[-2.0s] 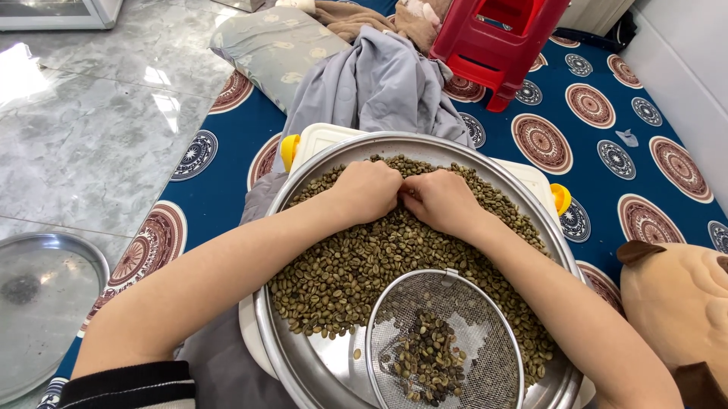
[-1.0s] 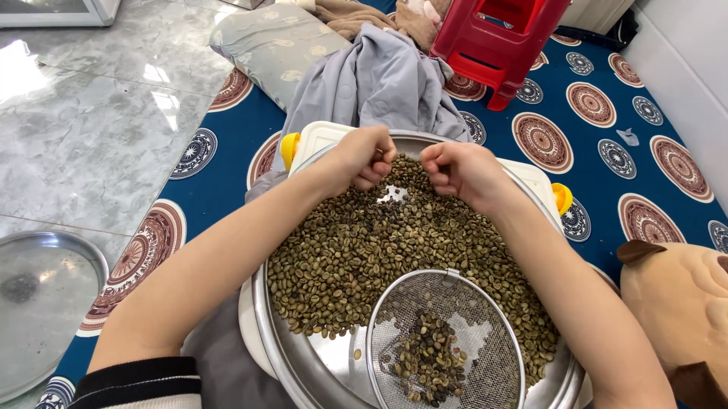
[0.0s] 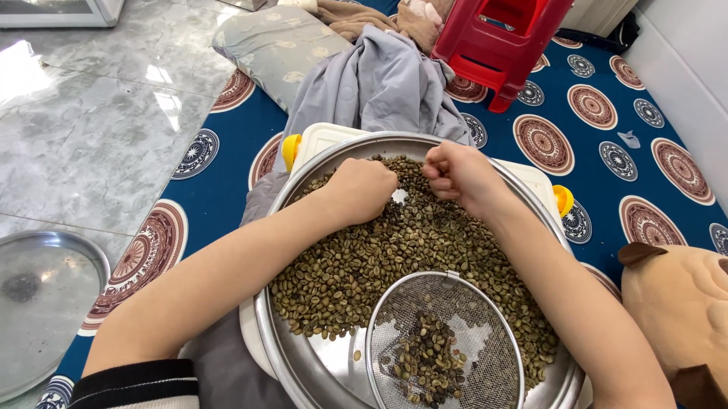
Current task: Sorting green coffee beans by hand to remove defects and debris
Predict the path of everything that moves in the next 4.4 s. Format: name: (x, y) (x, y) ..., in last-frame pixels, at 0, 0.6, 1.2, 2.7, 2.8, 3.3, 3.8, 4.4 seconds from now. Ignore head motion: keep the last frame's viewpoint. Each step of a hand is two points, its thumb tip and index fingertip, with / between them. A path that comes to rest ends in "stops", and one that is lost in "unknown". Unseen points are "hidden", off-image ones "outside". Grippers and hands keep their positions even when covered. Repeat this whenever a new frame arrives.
left hand: (380, 186)/(374, 193) (377, 185)/(371, 191) (380, 182)/(373, 188) (391, 183)/(388, 186) (390, 186)/(386, 188) (390, 185)/(383, 188) (396, 188)/(387, 190) (405, 177)/(394, 176)
right hand: (432, 156)/(431, 159) (411, 191)/(407, 187) (406, 190)/(409, 191) (446, 151)/(438, 152) (443, 157)/(431, 155) (431, 171)/(413, 168) (418, 196)/(412, 191) (415, 192)/(419, 192)

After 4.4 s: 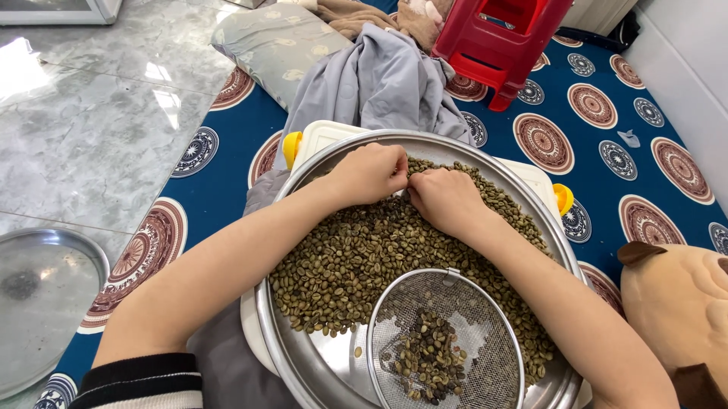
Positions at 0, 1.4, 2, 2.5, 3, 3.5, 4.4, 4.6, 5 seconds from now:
left hand: (406, 175)/(395, 174) (384, 145)/(388, 154) (392, 181)/(383, 180) (393, 178)/(387, 179) (398, 181)/(391, 178) (407, 170)/(397, 170) (390, 163)/(389, 166) (386, 166)/(386, 169) (388, 169)/(385, 172)
right hand: (416, 190)/(420, 190) (421, 188)/(417, 183) (409, 186)/(411, 183) (417, 185)/(417, 186) (412, 187)/(419, 185) (417, 177)/(418, 173) (428, 157)/(415, 159) (428, 147)/(412, 150) (421, 174)/(416, 169)

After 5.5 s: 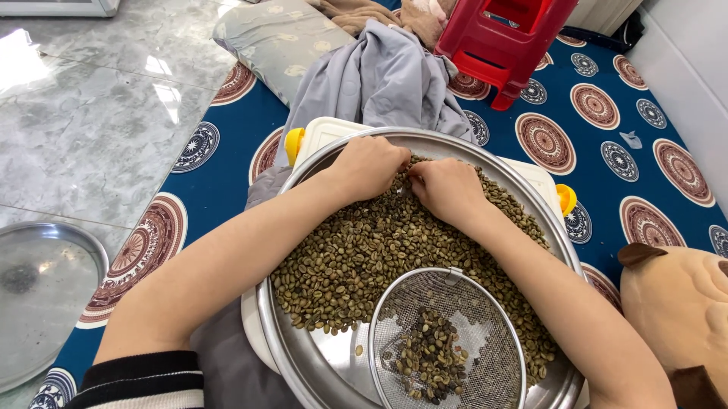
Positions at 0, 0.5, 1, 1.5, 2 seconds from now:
left hand: (394, 164)/(395, 163) (389, 168)/(390, 169) (393, 165)/(391, 161) (376, 115)/(365, 123) (397, 169)/(401, 172)
right hand: (417, 181)/(419, 178) (441, 142)/(436, 144) (428, 176)/(416, 172) (420, 177)/(412, 174) (418, 179)/(422, 178)

